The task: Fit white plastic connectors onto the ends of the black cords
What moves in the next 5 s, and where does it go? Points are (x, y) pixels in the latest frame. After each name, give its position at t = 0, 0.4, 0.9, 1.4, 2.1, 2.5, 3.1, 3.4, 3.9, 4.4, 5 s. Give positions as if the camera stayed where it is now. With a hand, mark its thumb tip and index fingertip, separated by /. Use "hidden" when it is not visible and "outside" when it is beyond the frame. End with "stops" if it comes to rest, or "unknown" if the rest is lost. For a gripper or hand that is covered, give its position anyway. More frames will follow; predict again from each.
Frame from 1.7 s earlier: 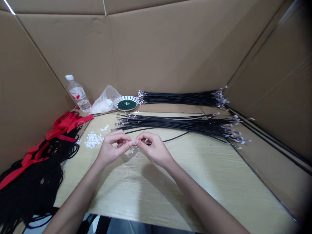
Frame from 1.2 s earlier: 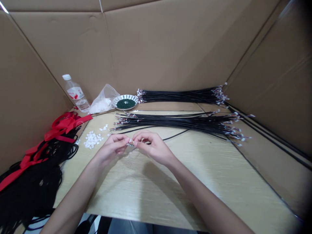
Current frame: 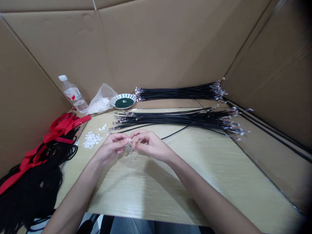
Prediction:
small white plastic connector: (130, 140) (131, 140) (131, 140) (132, 139) (133, 135) (133, 134) (133, 136) hidden hidden hidden hidden
left hand: (130, 140)/(131, 142) (131, 140)/(131, 141) (132, 140)/(133, 142) (133, 140)/(133, 143) (131, 145)/(132, 132) (131, 145)/(132, 137) (129, 138)/(131, 142) (129, 137)/(129, 142) (131, 144)/(132, 143) (130, 140)/(129, 140) (126, 137)/(128, 138)
right hand: (132, 146)/(133, 151) (132, 145)/(133, 150) (131, 143)/(132, 149) (130, 142)/(131, 147) (132, 137)/(134, 140) (133, 137)/(134, 139) (132, 138)/(134, 141) (133, 138)/(135, 137) (137, 140)/(132, 143) (132, 140)/(134, 144) (131, 140)/(132, 143)

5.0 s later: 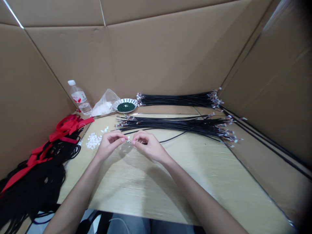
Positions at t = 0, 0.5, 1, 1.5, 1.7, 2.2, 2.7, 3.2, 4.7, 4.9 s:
left hand: (128, 138)/(129, 140) (130, 141)/(130, 142) (130, 143)/(131, 142) (129, 136)/(129, 142) (128, 137)/(128, 143) (129, 138)/(129, 145) (129, 138)/(128, 146) (129, 139)/(127, 147) stops
right hand: (131, 142)/(133, 145) (131, 142)/(131, 145) (131, 143)/(131, 146) (130, 145)/(130, 148) (131, 143)/(133, 147) (133, 144)/(136, 148) stops

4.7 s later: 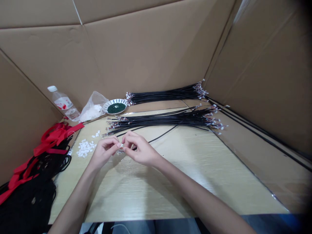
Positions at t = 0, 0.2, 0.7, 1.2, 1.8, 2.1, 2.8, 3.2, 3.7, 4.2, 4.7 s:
black cord with wire ends: (162, 135) (162, 135) (162, 135) (163, 135) (164, 135) (163, 136) (154, 132) (151, 132) (151, 133) (154, 133) (160, 134)
left hand: (123, 143)/(120, 152) (123, 144)/(120, 152) (123, 143)/(121, 152) (122, 143)/(121, 151) (123, 144)/(121, 151) (125, 145)/(121, 152) (118, 144)/(119, 154) (119, 145)/(120, 153) (120, 146)/(121, 155) (122, 145)/(121, 155) (117, 140)/(118, 149)
right hand: (123, 148)/(129, 152) (123, 148)/(129, 152) (124, 148)/(128, 152) (123, 147)/(129, 151) (123, 149)/(129, 152) (125, 149)/(128, 152) (126, 148)/(124, 151) (126, 149)/(122, 152) (125, 151)/(122, 153) (125, 149)/(123, 152) (127, 146)/(124, 148)

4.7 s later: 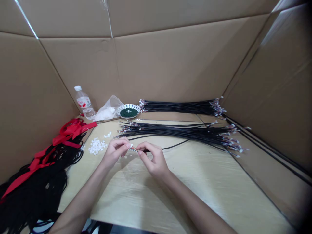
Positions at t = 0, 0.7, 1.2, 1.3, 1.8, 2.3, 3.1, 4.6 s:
left hand: (131, 144)/(130, 152) (130, 146)/(132, 149) (132, 148)/(132, 148) (133, 149)/(133, 148) (133, 148)/(133, 146) (132, 147)/(131, 150) (130, 144)/(130, 147) (134, 147)/(132, 151)
right hand: (139, 152)/(137, 152) (139, 150)/(137, 150) (138, 150)/(135, 149) (137, 150)/(134, 150) (132, 153)/(128, 155) (132, 152)/(131, 157) (134, 148)/(133, 153) (135, 148)/(134, 152)

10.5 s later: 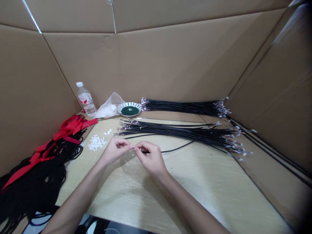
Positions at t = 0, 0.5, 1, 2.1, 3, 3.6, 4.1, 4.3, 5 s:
black cord with wire ends: (175, 149) (177, 149) (178, 149) (178, 148) (175, 147) (174, 145) (174, 142) stops

